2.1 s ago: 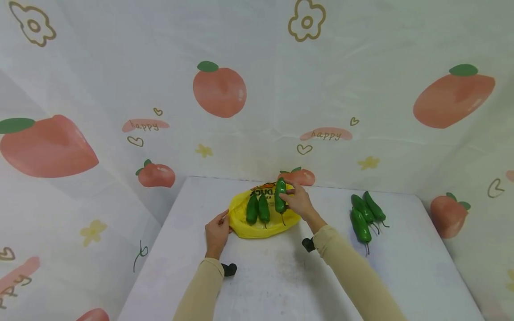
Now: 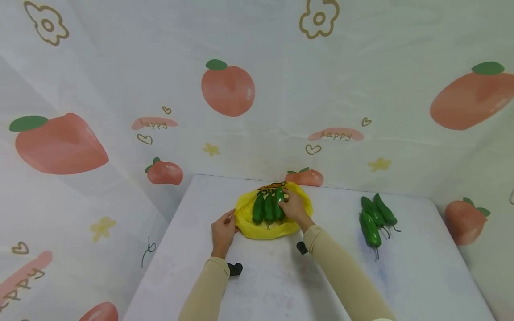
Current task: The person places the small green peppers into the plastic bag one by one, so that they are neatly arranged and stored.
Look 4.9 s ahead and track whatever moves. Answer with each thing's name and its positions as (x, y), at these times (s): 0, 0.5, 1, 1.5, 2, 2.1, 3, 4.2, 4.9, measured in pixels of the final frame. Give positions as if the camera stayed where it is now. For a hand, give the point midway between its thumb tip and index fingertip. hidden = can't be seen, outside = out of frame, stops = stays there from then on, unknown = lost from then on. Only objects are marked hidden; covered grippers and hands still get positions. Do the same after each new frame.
right hand: (279, 197) (278, 200) (278, 201) (277, 200) (281, 200) (282, 200) (290, 202) (315, 208) (330, 213)

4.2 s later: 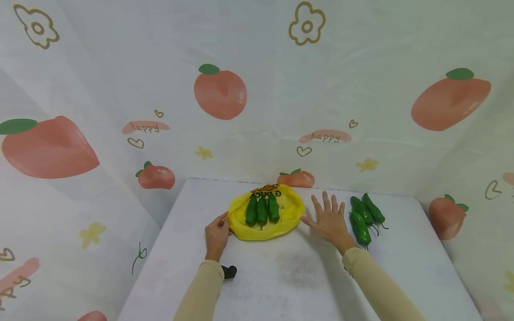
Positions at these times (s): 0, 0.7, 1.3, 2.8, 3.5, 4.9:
small green pepper: (360, 227) (360, 227) hidden (352, 222) (341, 226) (319, 216)
right hand: (306, 208) (321, 213) (334, 216) (352, 223) (340, 222) (321, 209)

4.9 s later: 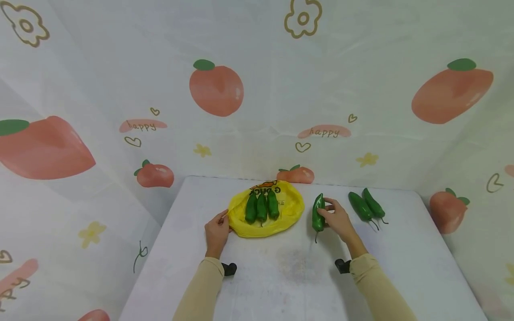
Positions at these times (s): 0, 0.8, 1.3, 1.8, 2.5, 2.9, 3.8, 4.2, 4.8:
small green pepper: (318, 213) (305, 201) (299, 195) (293, 191) (286, 195) (282, 197) (279, 201) stops
right hand: (320, 205) (305, 191) (299, 186) (293, 181) (285, 189) (281, 192) (278, 198) (275, 200) (276, 194)

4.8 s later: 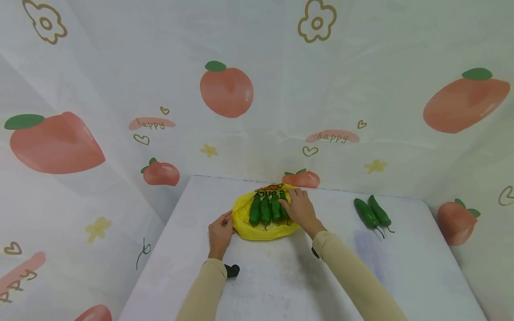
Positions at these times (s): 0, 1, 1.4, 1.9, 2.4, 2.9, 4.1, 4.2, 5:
right hand: (282, 197) (293, 199) (299, 199) (310, 199) (320, 201) (337, 205) (361, 211) stops

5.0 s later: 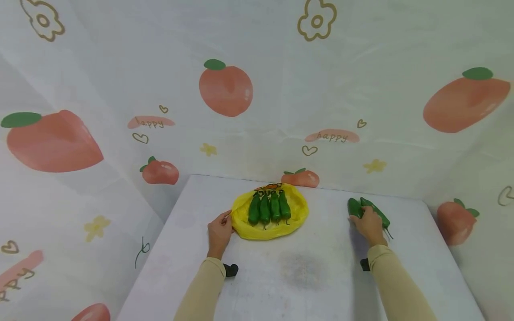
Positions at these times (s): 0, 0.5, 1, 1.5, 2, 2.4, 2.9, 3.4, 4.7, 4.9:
small green pepper: (356, 210) (348, 212) (341, 210) (332, 209) (323, 208) (316, 206) (303, 205) (293, 203) (268, 201) (266, 202)
right hand: (359, 213) (351, 214) (341, 208) (332, 206) (322, 205) (315, 203) (302, 202) (290, 200) (267, 198) (265, 199)

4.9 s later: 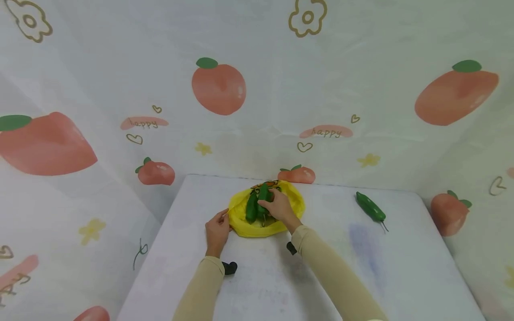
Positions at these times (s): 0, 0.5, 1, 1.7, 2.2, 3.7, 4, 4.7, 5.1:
right hand: (262, 196) (258, 198) (259, 198) (260, 196) (264, 197) (299, 197) (305, 197) (319, 198) (329, 198)

